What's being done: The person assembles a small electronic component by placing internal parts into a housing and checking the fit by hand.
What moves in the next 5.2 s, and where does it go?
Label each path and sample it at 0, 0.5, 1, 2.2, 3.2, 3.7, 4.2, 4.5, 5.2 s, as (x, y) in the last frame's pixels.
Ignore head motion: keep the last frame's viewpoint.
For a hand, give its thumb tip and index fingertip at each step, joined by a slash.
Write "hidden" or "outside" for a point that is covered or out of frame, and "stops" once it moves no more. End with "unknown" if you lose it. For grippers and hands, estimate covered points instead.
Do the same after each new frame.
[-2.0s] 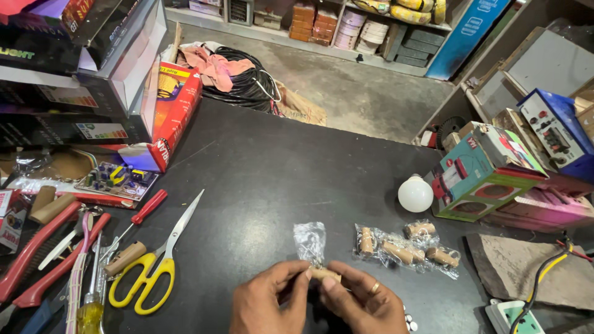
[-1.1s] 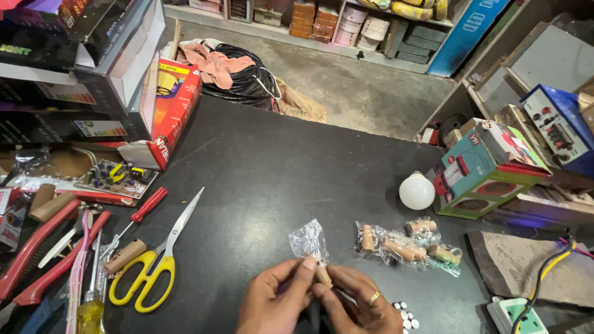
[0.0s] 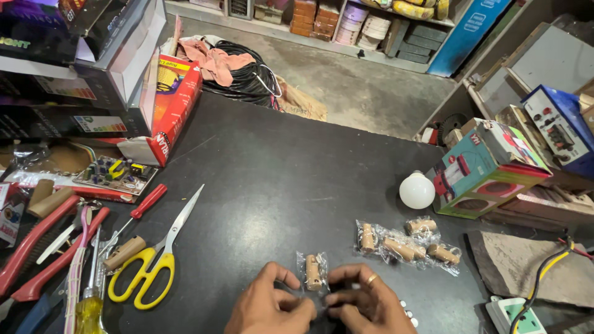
tan cork-shaped light: (313, 272) (315, 274) (317, 276) (319, 276) (435, 232) (442, 251) stops
small clear plastic bag: (313, 270) (315, 269) (319, 272) (322, 274) (433, 229) (447, 251) stops
crinkled clear plastic bag: (29, 162) (29, 162) (29, 162) (29, 162) (29, 162) (29, 162) (29, 162) (41, 169) (39, 156)
left hand: (306, 303)/(290, 287) (304, 330)/(309, 278) (311, 289)/(311, 282) (324, 288)/(304, 271) (278, 243)/(268, 224) (75, 187)/(69, 179) (66, 186)/(54, 176) (73, 172)/(56, 158) (23, 148)/(24, 158)
right hand: (339, 308)/(334, 276) (329, 308)/(331, 298) (334, 295)/(331, 283) (329, 289)/(335, 285) (446, 255)/(454, 240) (340, 279)/(341, 273) (294, 300)/(306, 292) stops

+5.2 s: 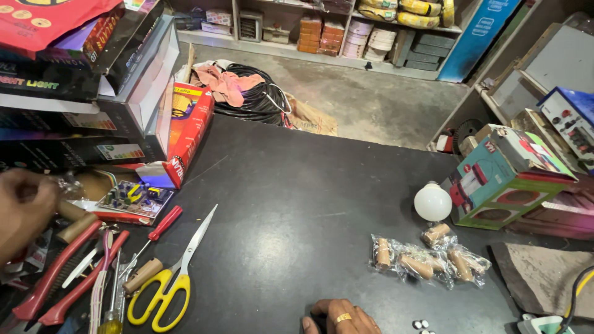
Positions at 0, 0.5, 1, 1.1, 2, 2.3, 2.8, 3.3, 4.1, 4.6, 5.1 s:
tan cork-shaped light with wire bundle: (67, 208) (45, 185) (76, 216) (83, 223) (154, 293) (154, 287) (171, 287) (300, 317) (338, 312) (334, 324) (330, 322)
crinkled clear plastic bag: (67, 186) (61, 190) (55, 175) (72, 181) (214, 290) (231, 284) (216, 289) stops
yellow-handled scissors: (181, 264) (181, 264) (181, 264) (181, 264) (185, 267) (185, 262) (199, 265) stops
left hand: (54, 179)/(54, 187) (85, 193)/(61, 182) (104, 213)/(87, 208) (119, 222)/(105, 217) (181, 315)/(162, 306) (183, 298)/(164, 294) (196, 296)/(180, 285) (316, 320)/(316, 285) (327, 290)/(347, 293) (335, 303)/(352, 310) (327, 301)/(337, 306)
right hand: (309, 318)/(320, 308) (309, 318)/(319, 307) (310, 322)/(318, 307) (310, 324)/(318, 308) (223, 333)/(216, 320) (228, 328)/(224, 312) outside/(241, 326) outside (333, 327)/(347, 293) (348, 317)/(348, 309) (374, 319)/(373, 310)

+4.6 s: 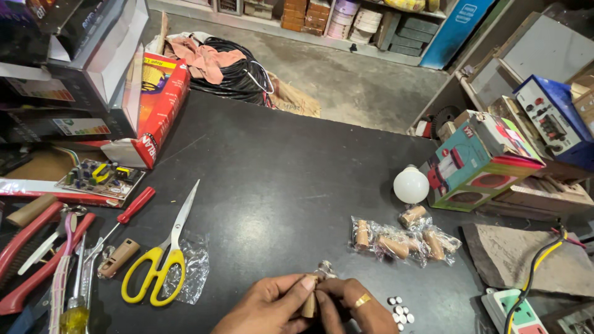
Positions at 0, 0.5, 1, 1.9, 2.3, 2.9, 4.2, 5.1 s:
tan cork-shaped light with wire bundle: (309, 299) (305, 297) (306, 302) (296, 284) (296, 283) (300, 285) (303, 284) (297, 282)
silver button cell: hidden hidden hidden hidden hidden (396, 298) (305, 285) (298, 286)
left hand: (311, 279)/(328, 285) (303, 278)/(312, 282) (303, 280)/(319, 286) (291, 264)/(306, 276) (290, 265)/(307, 275) (293, 268)/(310, 273) (293, 266)/(311, 266) (290, 260)/(307, 270)
right hand: (324, 292)/(323, 284) (348, 293)/(347, 285) (311, 321)/(314, 285) (386, 279)/(383, 270) (397, 299)/(395, 287) (399, 302)/(398, 288) (318, 291)/(309, 274) (391, 306)/(392, 292)

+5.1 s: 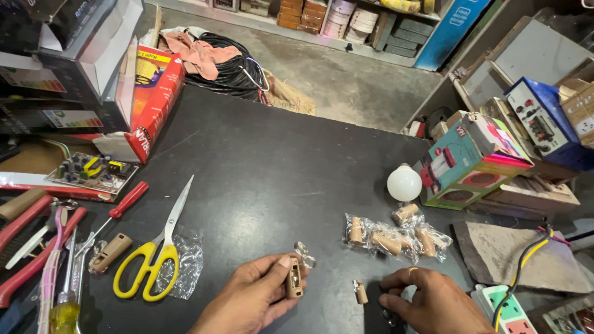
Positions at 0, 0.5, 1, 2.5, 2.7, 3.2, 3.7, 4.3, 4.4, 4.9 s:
tan cork-shaped light with wire bundle: (294, 278) (299, 280) (301, 284) (298, 277) (302, 279) (300, 281) (303, 281) (302, 276) (303, 277) (306, 286)
silver button cell: hidden (325, 276) (303, 276) (298, 277) (303, 279) hidden hidden (303, 277) (304, 279) hidden
silver button cell: hidden hidden hidden (361, 289) (324, 277) (308, 275) (309, 274) (318, 272) (313, 274) (309, 278)
left hand: (288, 256)/(304, 267) (292, 261)/(308, 266) (295, 265)/(311, 270) (289, 259)/(308, 267) (291, 260)/(308, 265) (293, 262)/(309, 264) (295, 262)/(312, 264) (293, 257)/(309, 259) (294, 259)/(310, 260) (300, 266)/(316, 266)
right hand: (386, 303)/(387, 289) (340, 285)/(332, 268) (312, 287)/(309, 258) (364, 294)/(360, 287) (335, 285)/(329, 274) (319, 285)/(312, 269) (318, 285)/(317, 269) (327, 281)/(320, 262) (322, 284)/(317, 267) (322, 290)/(316, 276)

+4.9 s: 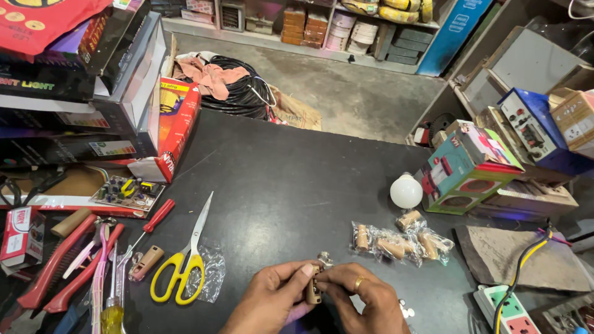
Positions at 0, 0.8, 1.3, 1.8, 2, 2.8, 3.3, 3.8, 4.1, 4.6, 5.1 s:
tan cork-shaped light with wire bundle: (314, 286) (310, 285) (312, 285) (312, 289) (311, 290) (308, 281) (309, 280) (310, 280) (310, 280) (308, 274) (315, 282)
small tan battery cover: hidden hidden hidden hidden hidden (369, 297) (344, 308) hidden hidden hidden (321, 282)
left hand: (308, 269)/(322, 268) (308, 266)/(323, 268) (310, 269)/(322, 268) (313, 273)/(324, 270) (312, 275)/(323, 272) (300, 265)/(317, 273) (301, 263)/(318, 270) (303, 265)/(316, 272) (299, 264)/(312, 267) (299, 260)/(314, 262) (306, 266)/(324, 267)
right hand: (328, 288)/(322, 277) (321, 290)/(320, 274) (326, 289)/(320, 275) (323, 286)/(324, 282) (325, 285)/(332, 281) (377, 291)/(385, 285) (350, 316)/(341, 300) (319, 298)/(318, 294) (319, 299)/(318, 294) (330, 287)/(323, 273) (333, 279)/(324, 268)

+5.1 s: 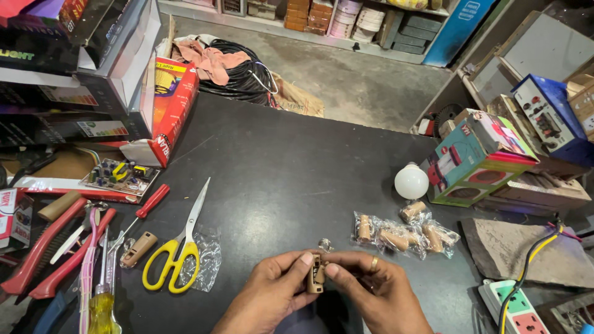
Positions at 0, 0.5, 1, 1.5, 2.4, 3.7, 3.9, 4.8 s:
tan cork-shaped light with wire bundle: (315, 274) (314, 277) (314, 276) (306, 268) (307, 264) (320, 278) (316, 279) (314, 280)
small tan battery cover: (321, 274) (317, 278) (315, 280) (308, 271) (308, 267) (321, 282) (318, 282) (315, 283)
right hand: (335, 271)/(324, 259) (331, 274)/(322, 262) (328, 269)/(330, 267) (386, 275)/(385, 269) (369, 324)/(364, 301) (335, 280)/(333, 267) (332, 281)/(329, 267) (327, 281)/(325, 267)

